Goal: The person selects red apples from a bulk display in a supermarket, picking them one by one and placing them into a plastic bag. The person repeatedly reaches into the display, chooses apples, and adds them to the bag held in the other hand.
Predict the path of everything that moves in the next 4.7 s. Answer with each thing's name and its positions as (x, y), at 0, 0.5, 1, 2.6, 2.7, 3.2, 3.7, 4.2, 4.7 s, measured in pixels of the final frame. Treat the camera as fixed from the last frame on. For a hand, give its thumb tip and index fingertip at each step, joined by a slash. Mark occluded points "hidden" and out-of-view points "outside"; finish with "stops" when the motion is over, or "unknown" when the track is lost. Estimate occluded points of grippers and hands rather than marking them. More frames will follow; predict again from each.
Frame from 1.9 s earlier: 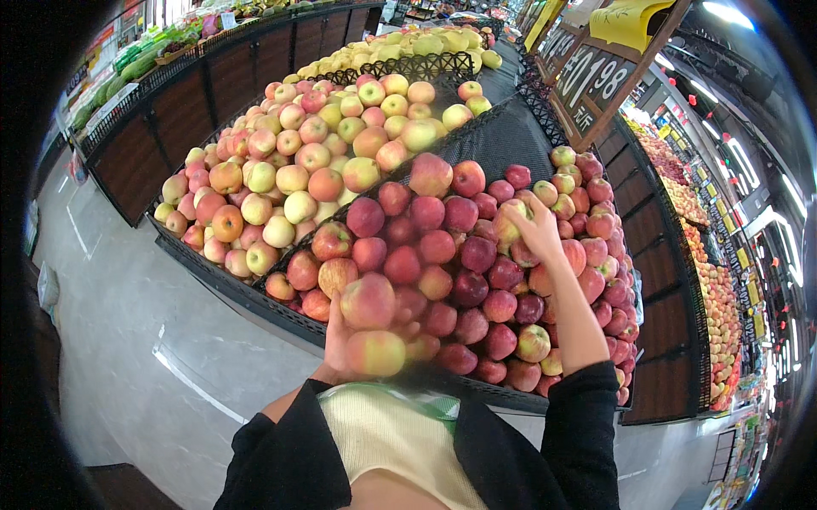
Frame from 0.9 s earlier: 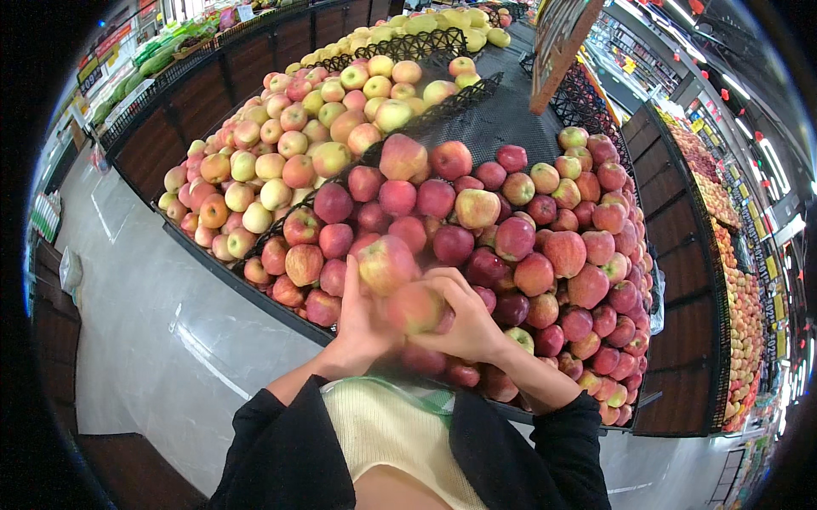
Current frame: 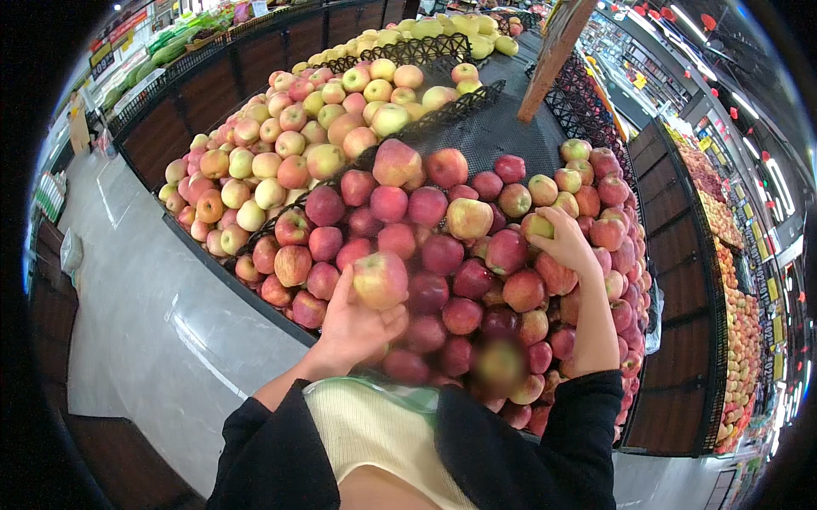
yellow-green and red apple: (537, 227) (567, 233) (567, 233) (585, 244) (585, 244) (585, 244) hidden hidden hidden
pink and yellow apple: (379, 280) (439, 245) (541, 203) (551, 242) (551, 242) (551, 242) hidden hidden hidden
brown wooden cabinet door: hidden hidden hidden (558, 437) (558, 437) (558, 437) (558, 437) (566, 448) (571, 424)
left hand: (343, 265)/(392, 274) (433, 259)/(438, 234) (545, 202)/(509, 194) (486, 374)/(506, 338) (485, 378)/(505, 342) (498, 448)/(514, 424) (545, 506)/(564, 488) (595, 469)/(610, 458) (608, 433)/(615, 424)
right hand: (533, 238)/(537, 212) (564, 234)/(569, 221) (564, 237)/(567, 221) (516, 481)/(522, 475) (512, 484)/(518, 478) outside outside outside (617, 495)/(622, 490)

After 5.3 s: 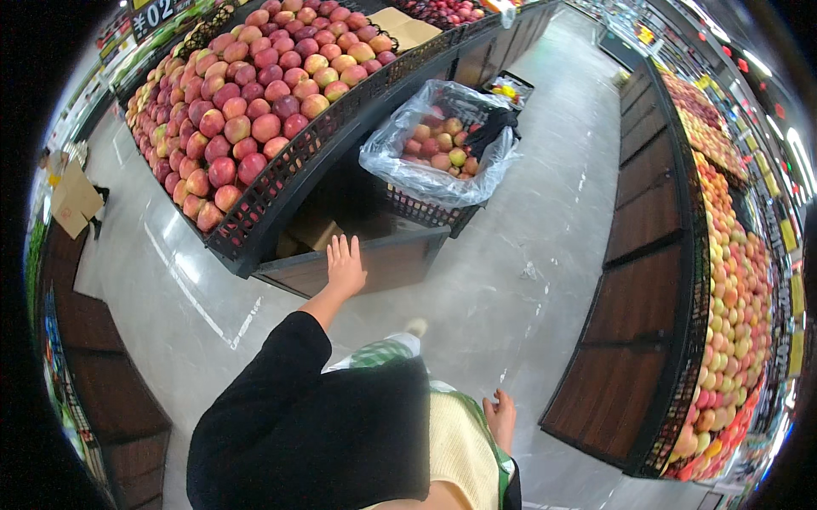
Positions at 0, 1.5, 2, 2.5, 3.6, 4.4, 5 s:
brown wooden cabinet door: (360, 266) (336, 347) stops
red apple: hidden hidden (447, 169) (464, 188) (483, 195) (462, 194) (463, 200)
large red apple with yellow-green end: hidden hidden hidden (431, 127) (456, 179) (429, 183) (428, 190)
left hand: (362, 270)/(353, 238) (440, 182)/(436, 185) (426, 167)/(439, 163) (446, 180)/(455, 177) (440, 189)/(452, 174) (410, 197)/(423, 174) (414, 203)/(427, 180)
right hand: (485, 401)/(496, 392) (428, 168)/(426, 157) (439, 141)/(438, 144) (422, 130)/(439, 121) (412, 166)/(408, 152) (405, 190)/(398, 183) (433, 170)/(425, 161)

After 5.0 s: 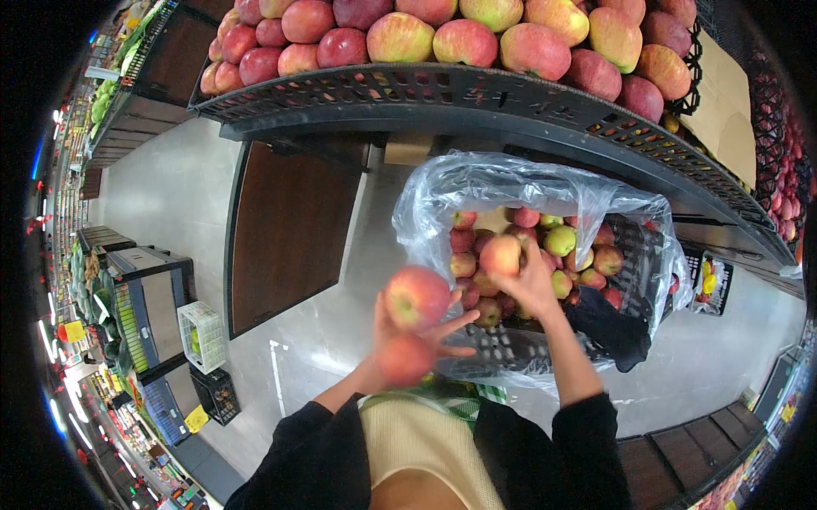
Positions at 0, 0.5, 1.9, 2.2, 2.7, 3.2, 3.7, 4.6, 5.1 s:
red apple: (405, 360) hidden (381, 367) (369, 370) (366, 373) (364, 375) (362, 378) (272, 439) hidden
large red apple with yellow-green end: (416, 297) hidden (405, 306) (403, 321) (394, 320) (384, 320) (374, 319) (238, 407) hidden
orange-yellow streaked apple: (500, 256) hidden hidden (446, 368) hidden hidden hidden hidden hidden
red striped apple with green stem end: hidden (490, 246) (394, 380) (408, 385) (390, 398) (362, 415) (318, 441) (229, 436) (159, 398)
right hand: (489, 275)/(512, 249) (480, 262)/(483, 243) (399, 412)/(408, 382) (458, 242)/(475, 226) (450, 242)/(475, 225) (491, 254)/(495, 249) (339, 434)/(380, 447) (234, 461)/(205, 447) (158, 420)/(142, 405)

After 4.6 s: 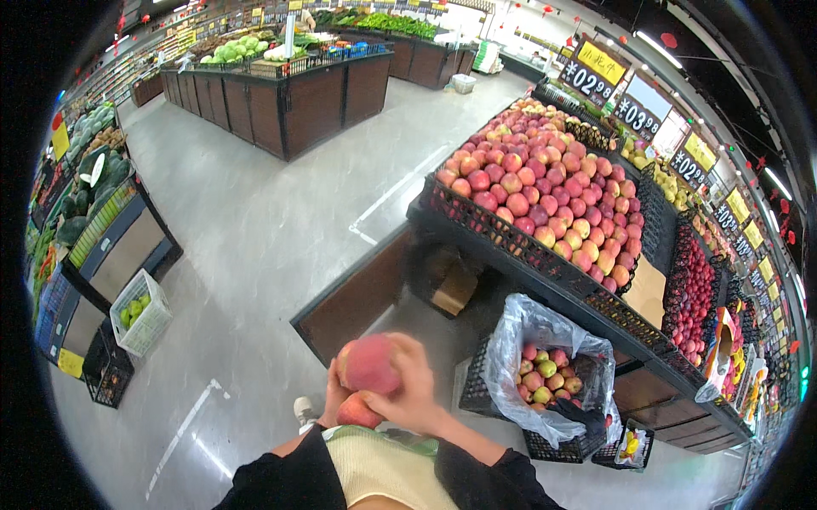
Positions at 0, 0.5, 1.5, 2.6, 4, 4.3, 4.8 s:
red apple: (360, 411) hidden hidden (399, 122) (525, 116) stops
large red apple with yellow-green end: (346, 363) hidden hidden (418, 112) (541, 115) stops
red striped apple with green stem end: (373, 365) (180, 292) (227, 159) (430, 96) (563, 125) stops
dark red apple: hidden hidden hidden hidden (580, 142) (581, 145) (563, 139)
right hand: (360, 392)/(377, 347) (167, 305)/(175, 271) (215, 157)/(230, 139) (421, 94)/(438, 94) (583, 139)/(582, 147) (578, 141)/(586, 152) (561, 134)/(569, 144)

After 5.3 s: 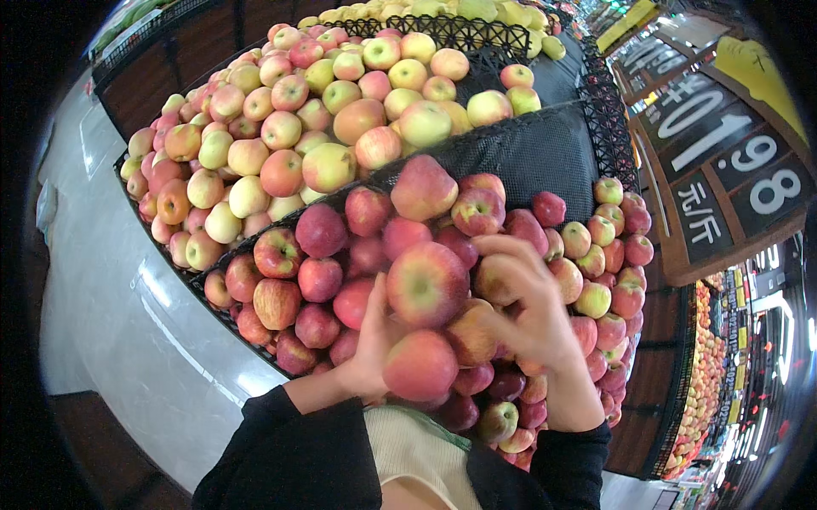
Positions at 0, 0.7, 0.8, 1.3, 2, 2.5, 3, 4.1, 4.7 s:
red apple: (420, 365) (425, 370) (429, 373) (425, 369) (425, 366) (428, 365) (432, 366) (430, 356) (444, 347)
large red apple with yellow-green end: (428, 283) (606, 253) (625, 268) (618, 275) (596, 257) (581, 259) (593, 259) stops
orange-yellow streaked apple: (472, 333) (467, 347) (470, 350) (470, 346) (469, 341) (473, 339) (479, 341) (618, 287) (615, 284)
left hand: (377, 272)/(452, 278) (425, 303)/(477, 313) (426, 310)/(475, 313) (423, 314)/(473, 311) (428, 313)/(474, 304) (434, 312)/(478, 303) (431, 314)/(474, 305) (416, 307)/(473, 319) (427, 300)/(467, 312)
right hand: (476, 303)/(485, 259) (616, 249)/(621, 232) (630, 255)/(640, 243) (640, 253)/(638, 264) (595, 248)/(605, 236) (585, 246)/(604, 227) (525, 252)/(535, 221) (620, 271)/(621, 268) (626, 276)/(633, 264)

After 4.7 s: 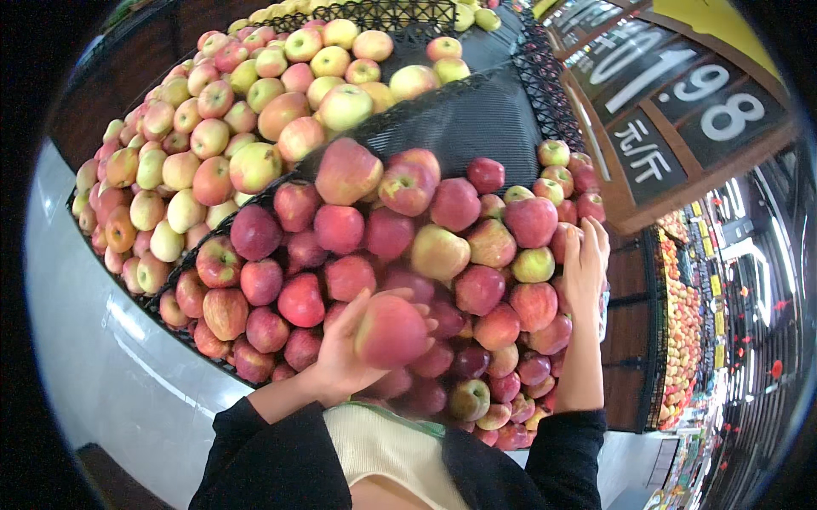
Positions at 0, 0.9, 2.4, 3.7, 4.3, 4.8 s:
brown wooden cabinet door: hidden hidden hidden (570, 464) (565, 443) (567, 421)
red apple: (389, 331) (462, 133) (560, 238) hidden hidden hidden
orange-yellow streaked apple: (566, 242) hidden (567, 287) hidden hidden hidden
left hand: (362, 287)/(406, 293) (355, 291)/(419, 282) (351, 296)/(391, 294) (523, 482)/(542, 472) (544, 441)/(555, 433) (543, 418)/(549, 405)
right hand: (574, 232)/(580, 219) (492, 110)/(479, 114) (613, 350)/(601, 351) outside (537, 504)/(538, 504) (579, 465)/(582, 460)

